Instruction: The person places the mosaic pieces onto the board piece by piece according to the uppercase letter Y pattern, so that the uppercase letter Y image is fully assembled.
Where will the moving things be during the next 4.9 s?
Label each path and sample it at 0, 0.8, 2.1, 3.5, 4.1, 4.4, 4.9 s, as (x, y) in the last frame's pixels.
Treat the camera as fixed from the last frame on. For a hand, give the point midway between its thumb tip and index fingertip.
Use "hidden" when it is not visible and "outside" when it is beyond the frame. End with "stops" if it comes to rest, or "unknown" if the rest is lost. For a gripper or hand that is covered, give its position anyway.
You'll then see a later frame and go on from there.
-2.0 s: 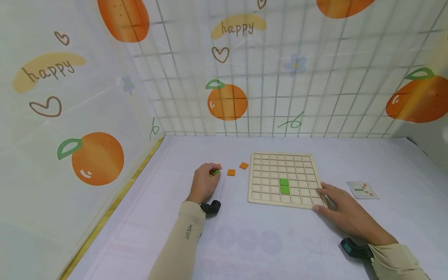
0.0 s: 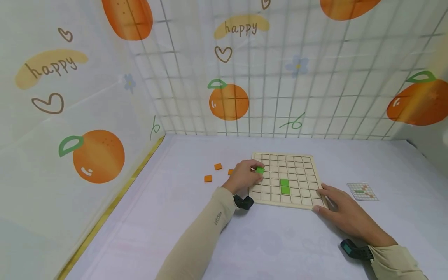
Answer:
green square mosaic tile: (260, 170) (269, 171) (279, 170) (281, 172) (283, 174) stops
left hand: (262, 171) (269, 172) (279, 170) stops

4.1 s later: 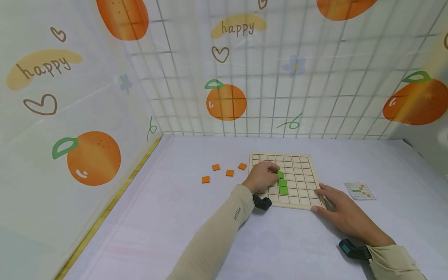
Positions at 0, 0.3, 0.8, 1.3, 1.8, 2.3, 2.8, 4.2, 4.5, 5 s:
left hand: (278, 172) (278, 172) (278, 172) (278, 173) (279, 173) (279, 173) (279, 170) (217, 164) (208, 165) (205, 175)

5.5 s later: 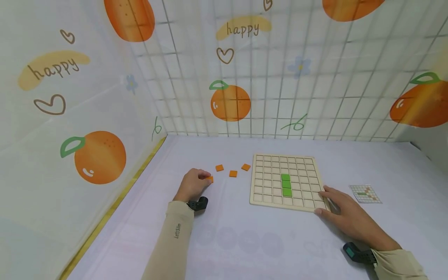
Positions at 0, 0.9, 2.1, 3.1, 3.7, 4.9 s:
orange square mosaic tile: (210, 180) (217, 175) (262, 166) (280, 164) (287, 165) (291, 169)
left hand: (209, 179) (216, 171) (261, 164) (278, 162) (286, 163) (289, 166)

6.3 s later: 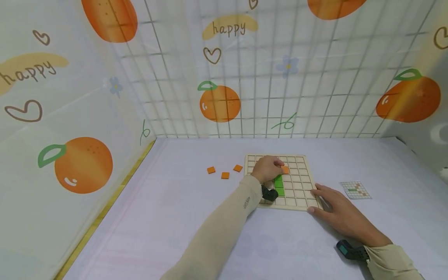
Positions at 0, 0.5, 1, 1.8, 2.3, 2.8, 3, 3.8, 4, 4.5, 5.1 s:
left hand: (282, 169) (282, 168) (283, 168) (282, 168) (282, 166) (267, 164) (256, 164) (220, 164) (216, 164) (210, 167) (210, 169)

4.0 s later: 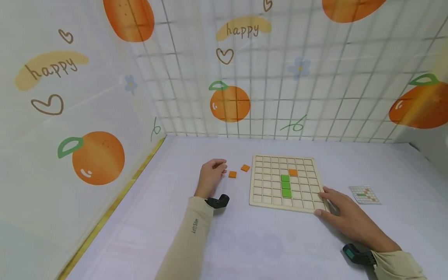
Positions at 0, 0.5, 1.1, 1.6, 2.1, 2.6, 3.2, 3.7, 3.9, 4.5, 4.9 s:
orange square mosaic tile: (219, 168) (220, 168) (219, 168) (220, 170) (221, 170) (222, 167) (226, 164) (234, 165) (236, 166) (241, 168) (243, 169)
left hand: (224, 163) (218, 166) (218, 167) (218, 169) (219, 170) (221, 165) (225, 162) (234, 165) (236, 167) (242, 169) (244, 169)

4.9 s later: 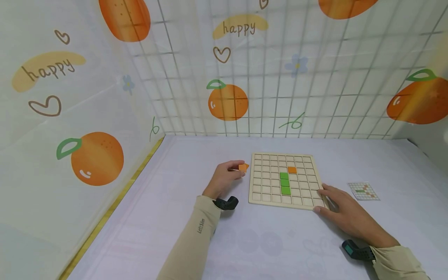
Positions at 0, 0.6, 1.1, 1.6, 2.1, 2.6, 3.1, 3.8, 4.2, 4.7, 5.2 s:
orange square mosaic tile: (242, 167) (255, 169) (271, 169) (279, 165) (285, 165) (291, 163) (296, 160) (298, 161) (299, 163) stops
left hand: (243, 168) (256, 169) (271, 170) (279, 165) (285, 164) (290, 163) (293, 159) stops

